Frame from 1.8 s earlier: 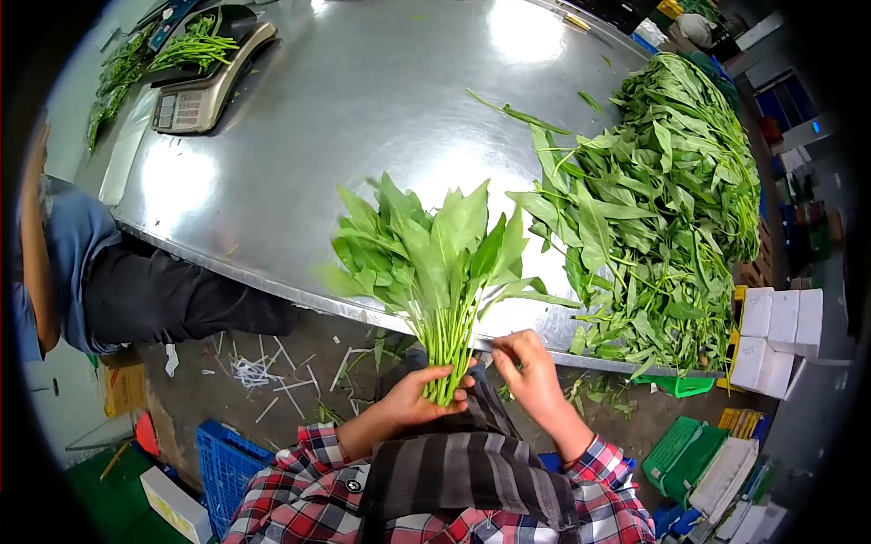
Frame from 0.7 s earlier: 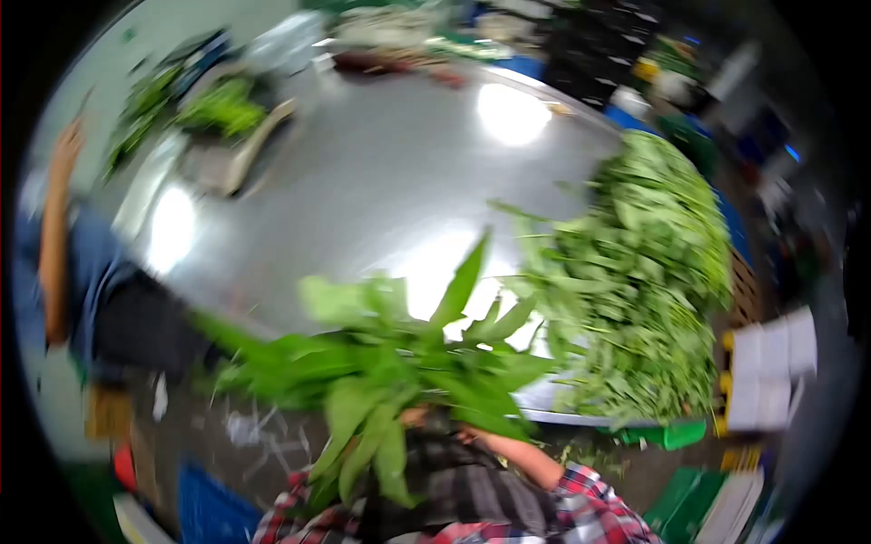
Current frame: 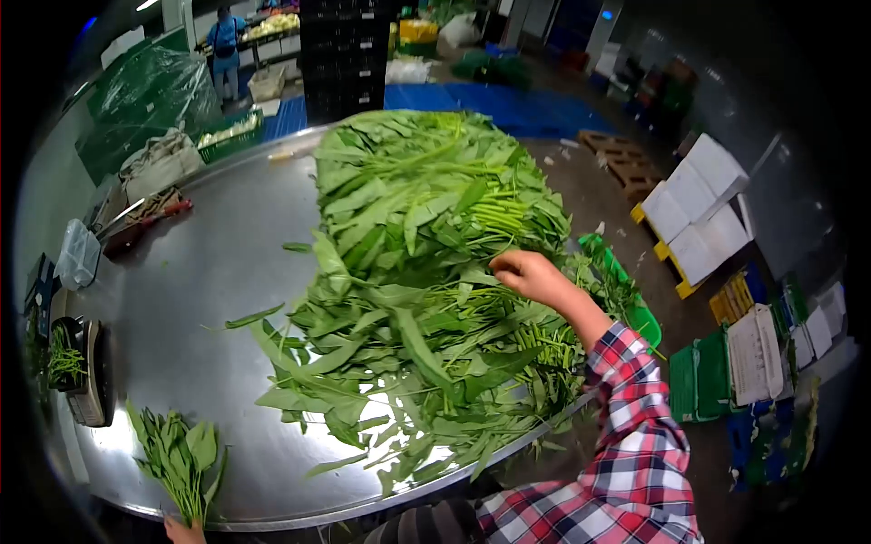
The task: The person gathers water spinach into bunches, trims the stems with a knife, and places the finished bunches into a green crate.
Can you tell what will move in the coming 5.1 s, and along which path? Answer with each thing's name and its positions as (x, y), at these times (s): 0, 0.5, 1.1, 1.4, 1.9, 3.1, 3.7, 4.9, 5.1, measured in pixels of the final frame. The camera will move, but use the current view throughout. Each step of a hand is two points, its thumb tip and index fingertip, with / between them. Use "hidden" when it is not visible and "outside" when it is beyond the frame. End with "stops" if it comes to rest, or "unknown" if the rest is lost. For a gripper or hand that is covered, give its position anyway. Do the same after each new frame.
neat water spinach bunch: (181, 466) (209, 461) stops
long leafy water spinach bunch: (408, 333) (436, 338) (412, 348) (308, 265) (333, 372) (469, 358) (438, 376) (442, 368) (464, 337)
wooden-handled knife: hidden hidden (560, 365) (517, 412) (397, 453) (614, 299) (532, 326) (584, 333) (603, 336)
heap of loose leaves and stem trimmings: (456, 401) (456, 401) (456, 401) (456, 401) (489, 385) (619, 286) stops
left hand: (191, 516)/(175, 515) (462, 375)/(449, 317) (432, 362)/(433, 329) (317, 275)/(316, 251) (353, 383)/(343, 336) (506, 364)/(487, 322) (489, 374)/(454, 343) (473, 355)/(451, 337) (485, 310)/(463, 298)
right hand: (500, 276)/(494, 266) (507, 358)/(490, 340) (588, 374)/(585, 362) (526, 426)/(522, 417) (417, 472)/(412, 463) (610, 324)/(606, 322) (543, 348)/(540, 334) (584, 358)/(578, 335) (515, 377)/(489, 340)

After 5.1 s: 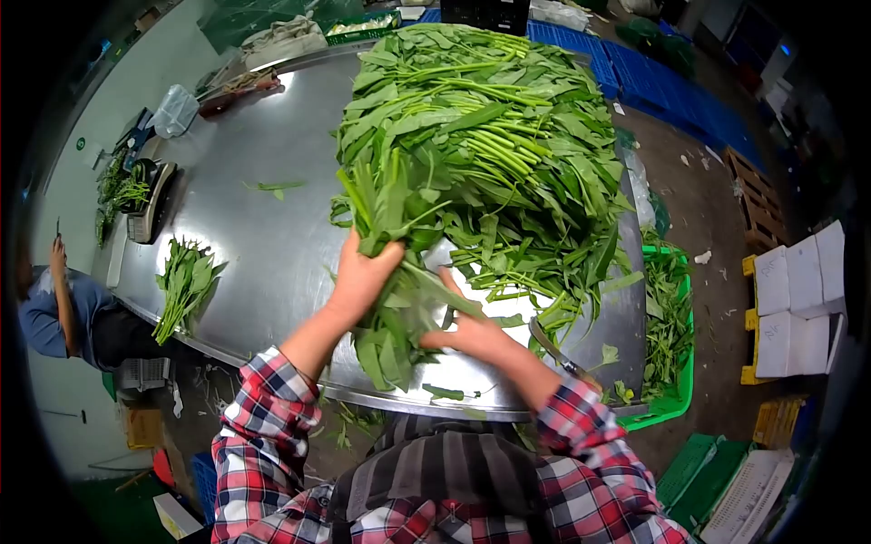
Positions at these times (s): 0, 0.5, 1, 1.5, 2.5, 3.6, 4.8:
long leafy water spinach bunch: (388, 265) (384, 277) (343, 391) (357, 389) (381, 396) (259, 333) (249, 344)
left hand: (399, 243)/(389, 221) (420, 358)/(378, 294) (332, 418)/(347, 384) (339, 458)/(343, 436) (348, 461)/(359, 439) (248, 364)/(273, 341) (225, 354)/(257, 358)
right hand: (420, 337)/(435, 287) (395, 296)/(382, 288) (430, 372)/(432, 372) (528, 284)/(539, 282) (470, 381)/(472, 365) (395, 307)/(407, 284) (358, 292)/(350, 246)

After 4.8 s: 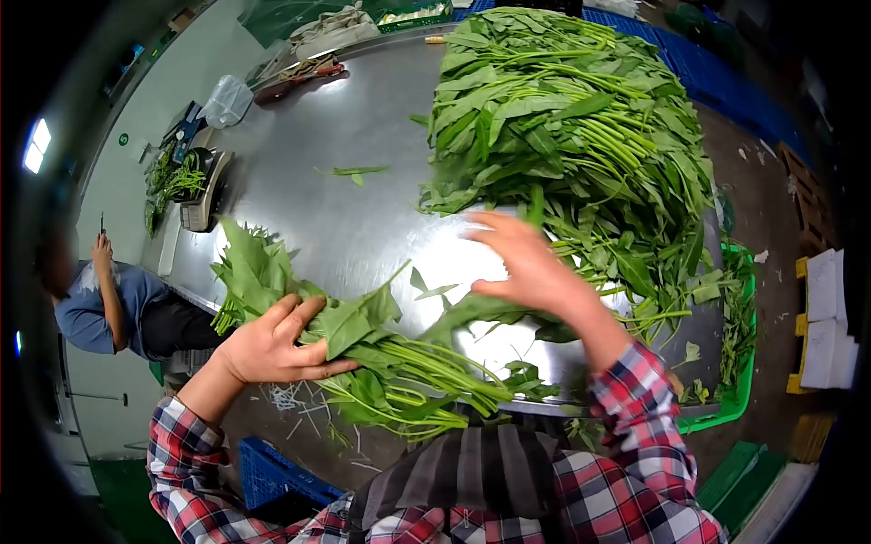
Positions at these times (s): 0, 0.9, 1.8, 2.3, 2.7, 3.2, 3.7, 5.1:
long leafy water spinach bunch: (351, 343) (399, 314) (408, 323) (408, 322) (381, 343) (356, 361) (382, 383) (301, 388)
left hand: (318, 355)/(362, 359) (334, 334)/(370, 309) (350, 380)/(369, 336) (372, 390)/(368, 351) (359, 407)/(357, 362) (321, 400)/(323, 360) (337, 434)/(342, 368) (273, 410)/(306, 382)
right hand: (477, 284)/(468, 234) (549, 213)/(539, 218) (546, 234)/(541, 238) (483, 281)/(483, 278) (565, 280)/(552, 264) (575, 276)/(563, 267) (493, 288)/(494, 264) (379, 313)/(379, 311)

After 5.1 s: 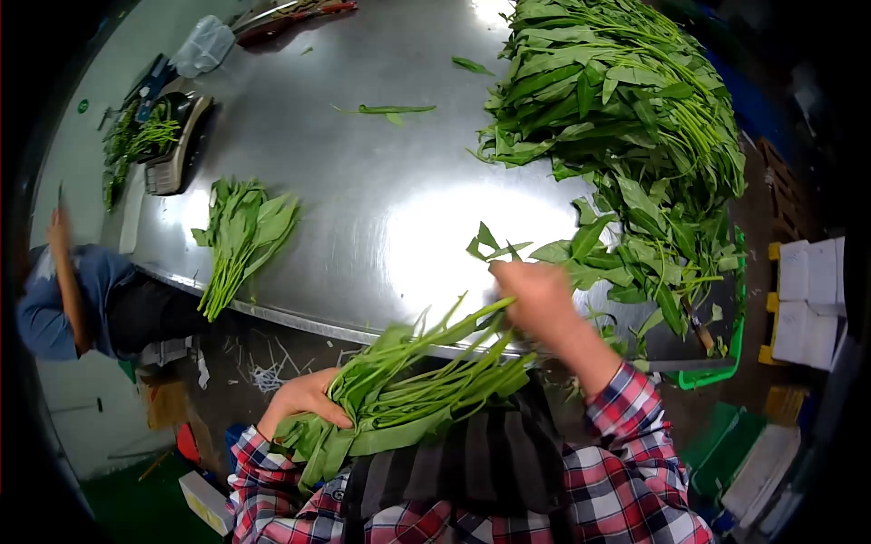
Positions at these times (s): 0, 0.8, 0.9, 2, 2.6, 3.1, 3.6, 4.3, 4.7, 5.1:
long leafy water spinach bunch: (395, 388) (350, 388) (354, 387) (442, 297) (418, 295) (410, 300) (407, 295) (434, 291) (433, 294) (434, 285)
left hand: (351, 426)/(380, 376) (309, 408)/(359, 373) (316, 403)/(364, 378) (452, 374)/(464, 359) (425, 386)/(431, 370) (426, 391)/(437, 390) (422, 386)/(423, 384) (421, 370)/(436, 371) (438, 383)/(451, 375) (442, 378)/(454, 369)
right hand: (502, 275)/(501, 273) (601, 270)/(606, 255) (614, 264)/(628, 227) (472, 379)/(470, 359) (461, 375)/(456, 375) (437, 387)/(442, 394) (459, 408)/(462, 411) (467, 372)/(461, 378) (446, 397)/(455, 390) (447, 404)/(455, 401)

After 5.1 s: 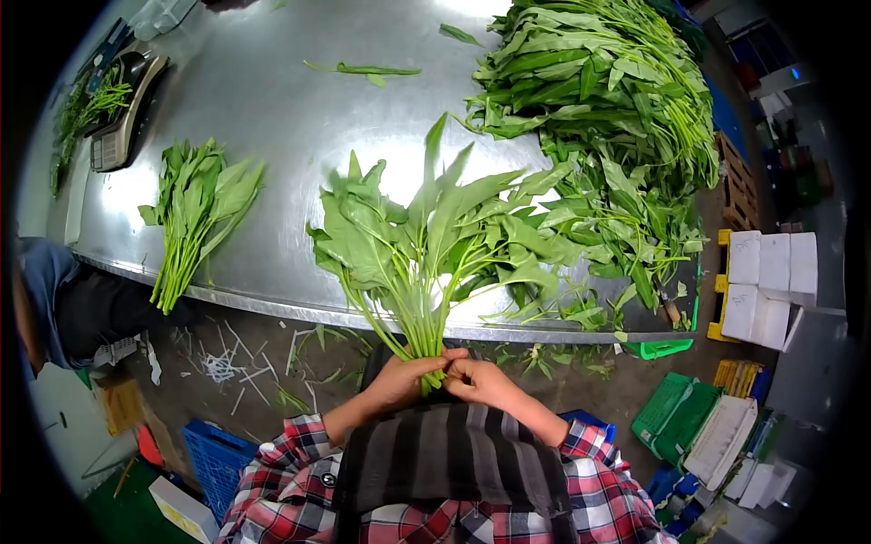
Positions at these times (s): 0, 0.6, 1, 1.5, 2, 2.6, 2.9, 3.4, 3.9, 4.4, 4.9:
long leafy water spinach bunch: (425, 258) (422, 264) (406, 267) (408, 267) (411, 263) (415, 262) (416, 264) (419, 267) (415, 269) (412, 270) (422, 275)
left hand: (442, 359)/(452, 347) (444, 354)/(447, 351) (423, 353)/(438, 348) (423, 339)/(446, 345) (441, 340)/(450, 355) (443, 353)/(454, 353) (444, 361)/(451, 358) (453, 361)/(459, 359) (444, 357)/(453, 358) (425, 351)/(447, 353) (441, 384)/(448, 367)
right hand: (445, 385)/(450, 381) (476, 349)/(483, 344) (443, 324)/(440, 323) (450, 360)/(448, 350) (442, 364)/(441, 353) (453, 396)/(445, 393) (445, 417)/(442, 407) (429, 307)/(439, 295) (420, 312)/(432, 305) (442, 339)/(452, 333) (432, 402)/(426, 389)

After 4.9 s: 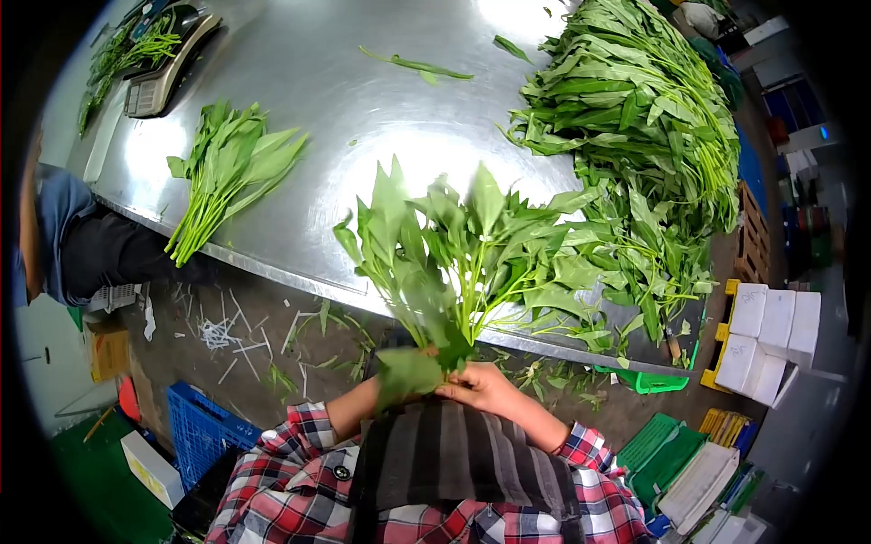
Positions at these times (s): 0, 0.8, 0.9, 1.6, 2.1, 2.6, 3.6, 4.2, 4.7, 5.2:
long leafy water spinach bunch: (449, 269) (430, 270) (431, 270) (419, 264) (410, 269) (413, 262) (421, 264) (449, 269) (427, 204) (465, 261)
left hand: (450, 379)/(460, 363) (440, 352)/(453, 343) (439, 350)/(453, 342) (431, 345)/(449, 341) (428, 352)/(453, 356) (438, 357)/(447, 356) (437, 361)/(447, 334) (466, 353)/(483, 351) (449, 313)/(445, 309) (453, 347)/(454, 344)
right hand: (438, 396)/(433, 382) (499, 338)/(502, 323) (501, 328)/(505, 316) (444, 303)/(449, 282) (443, 313)/(442, 306) (442, 318)/(448, 318) (437, 296)/(432, 284) (661, 265)/(687, 242) (473, 380)/(466, 381) (443, 317)/(432, 341)

